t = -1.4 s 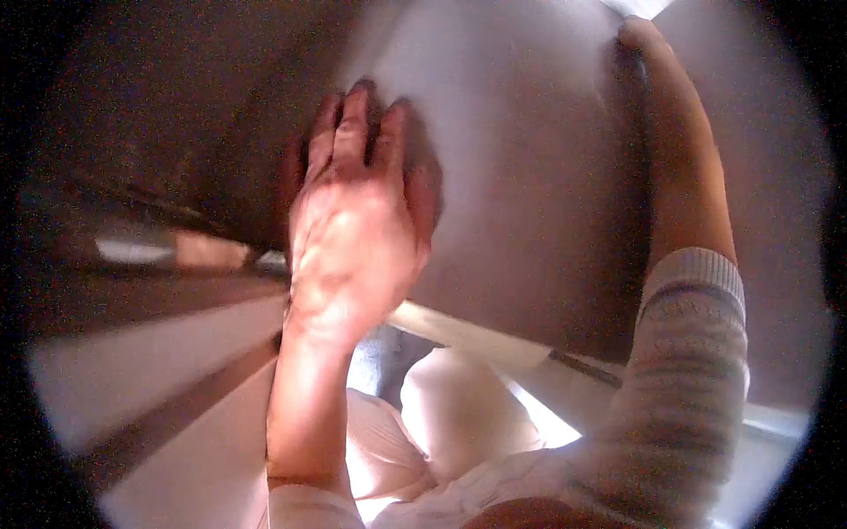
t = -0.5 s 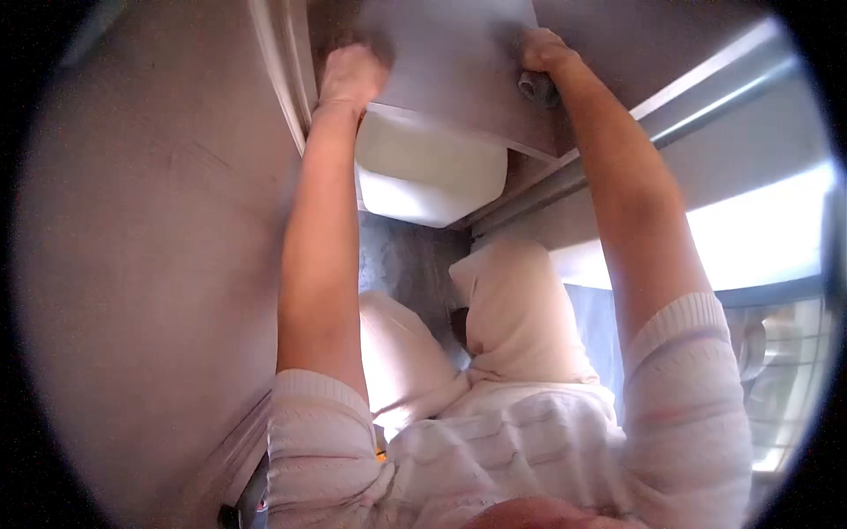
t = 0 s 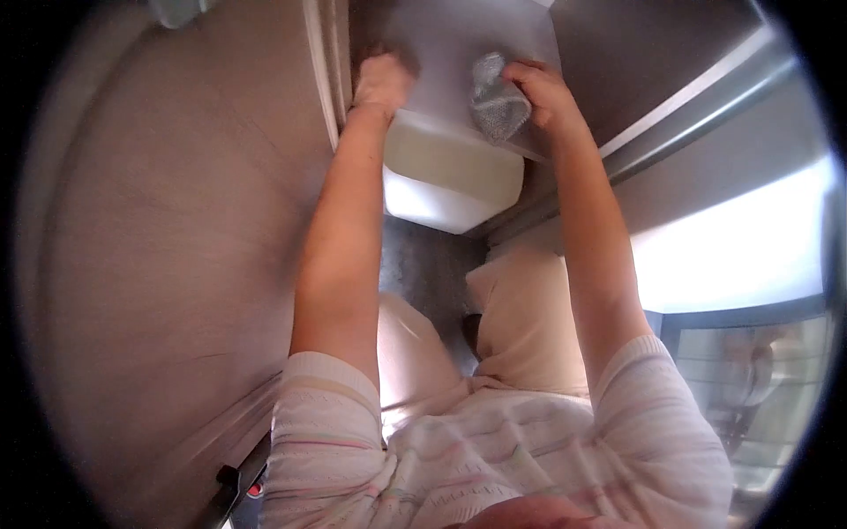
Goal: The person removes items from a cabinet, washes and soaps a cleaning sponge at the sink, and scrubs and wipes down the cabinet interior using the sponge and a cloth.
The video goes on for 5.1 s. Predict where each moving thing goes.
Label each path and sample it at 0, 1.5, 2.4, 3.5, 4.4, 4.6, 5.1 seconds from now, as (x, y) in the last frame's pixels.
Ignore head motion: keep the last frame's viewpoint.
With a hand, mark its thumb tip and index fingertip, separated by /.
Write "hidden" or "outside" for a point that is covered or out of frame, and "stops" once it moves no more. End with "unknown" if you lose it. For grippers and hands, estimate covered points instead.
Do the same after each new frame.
grey mesh cleaning sponge: (498, 101) (484, 19) outside (475, 97) hidden hidden (467, 85)
left hand: (405, 71)/(395, 73) (398, 85)/(393, 68) (416, 72)/(414, 56) (390, 57)/(378, 48) (505, 117)/(504, 105) (485, 120)/(480, 112) (474, 120)/(466, 100)
right hand: (500, 70)/(495, 70) (469, 20)/(475, 16) (405, 7)/(402, 4) (461, 121)/(453, 107) (492, 97)/(504, 82) (492, 104)/(495, 92) (493, 129)/(502, 120)

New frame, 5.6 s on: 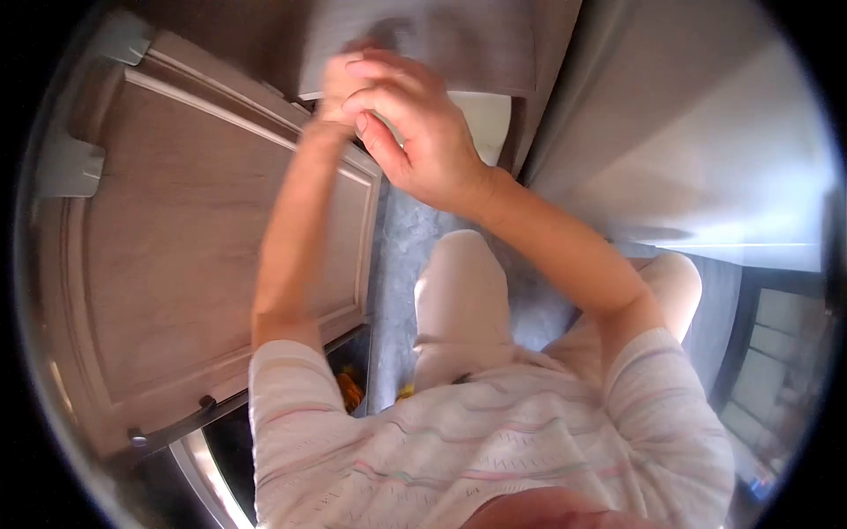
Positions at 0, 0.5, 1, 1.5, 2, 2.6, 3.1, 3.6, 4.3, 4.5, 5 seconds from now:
grey mesh cleaning sponge: (363, 46) (334, 43) (310, 42) outside outside outside (341, 9) (396, 15) (325, 1) stops
left hand: (404, 78)/(405, 72) (325, 62)/(326, 65) (338, 58)/(336, 64) (508, 18)/(516, 7) (505, 24)/(512, 22) (379, 10)/(380, 1) (372, 20)/(364, 13) (395, 41)/(390, 43) (338, 13)/(335, 12) (332, 17)/(328, 15) (347, 44)/(340, 48)
right hand: (363, 122)/(359, 112) (419, 91)/(421, 53) (426, 124)/(426, 70) (437, 139)/(432, 88) (438, 138)/(432, 91) (444, 138)/(439, 99) (440, 131)/(434, 96) (439, 128)/(434, 94) (439, 133)/(431, 98) (435, 132)/(425, 99) (437, 131)/(432, 100)

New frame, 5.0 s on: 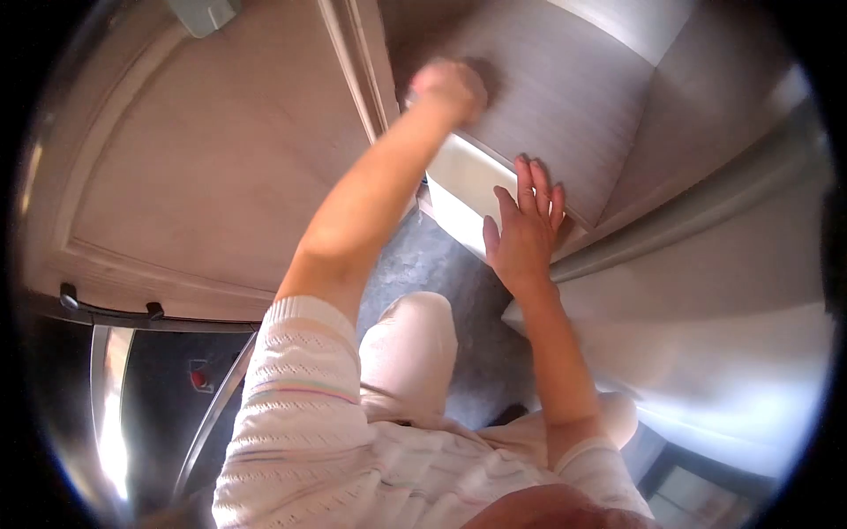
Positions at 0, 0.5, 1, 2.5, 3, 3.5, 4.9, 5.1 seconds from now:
grey mesh cleaning sponge: (473, 44) (489, 67) (445, 64) (411, 397) (442, 469) (413, 496) outside hidden
white plastic hanging bin: (468, 190) (468, 190) (468, 190) (455, 277) (447, 406) (377, 458) (349, 473) (349, 473)
left hand: (467, 95)/(459, 93) (460, 48)/(487, 50) (483, 84)/(476, 71) (395, 408)/(404, 394) (430, 473)/(440, 460) (406, 506)/(407, 495) outside unknown
right hand: (492, 218)/(504, 191) (493, 220)/(504, 194) (494, 218)/(504, 193) (481, 318)/(476, 325) (487, 415)/(489, 421) (409, 460)/(414, 464) outside (108, 465)/(92, 446)

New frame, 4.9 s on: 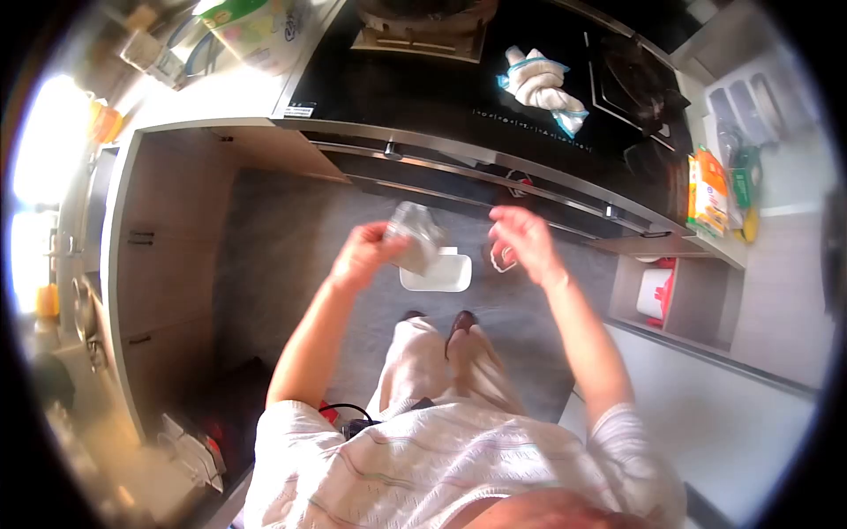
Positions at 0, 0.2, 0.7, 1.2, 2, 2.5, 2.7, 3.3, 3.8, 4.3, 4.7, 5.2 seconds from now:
grey mesh cleaning sponge: (416, 237) (307, 118) hidden hidden hidden hidden hidden hidden hidden hidden hidden hidden
white cloth with blue trim: (541, 87) (530, 75) (570, 174) (641, 333) (684, 290) (690, 277) (687, 285) (688, 285) (679, 313) (692, 284) (690, 282) (692, 271)
left hand: (406, 238)/(410, 234) (292, 125)/(297, 118) (503, 176)/(513, 147) (638, 319)/(642, 318) (679, 289)/(684, 286) (701, 273)/(696, 263) (686, 291)/(687, 289) (691, 295)/(700, 283) (675, 318)/(679, 322) (688, 294)/(696, 286) (682, 272)/(688, 261) (681, 280)/(692, 266)
right hand: (498, 224)/(494, 215) (539, 120)/(547, 99) (619, 184)/(612, 165) (640, 335)/(634, 332) (675, 287)/(684, 286) (692, 266)/(699, 269) (685, 280)/(692, 286) (658, 308)/(666, 306) (642, 307)/(649, 302) (680, 292)/(686, 292) (687, 266)/(692, 270) (689, 254)/(692, 249)

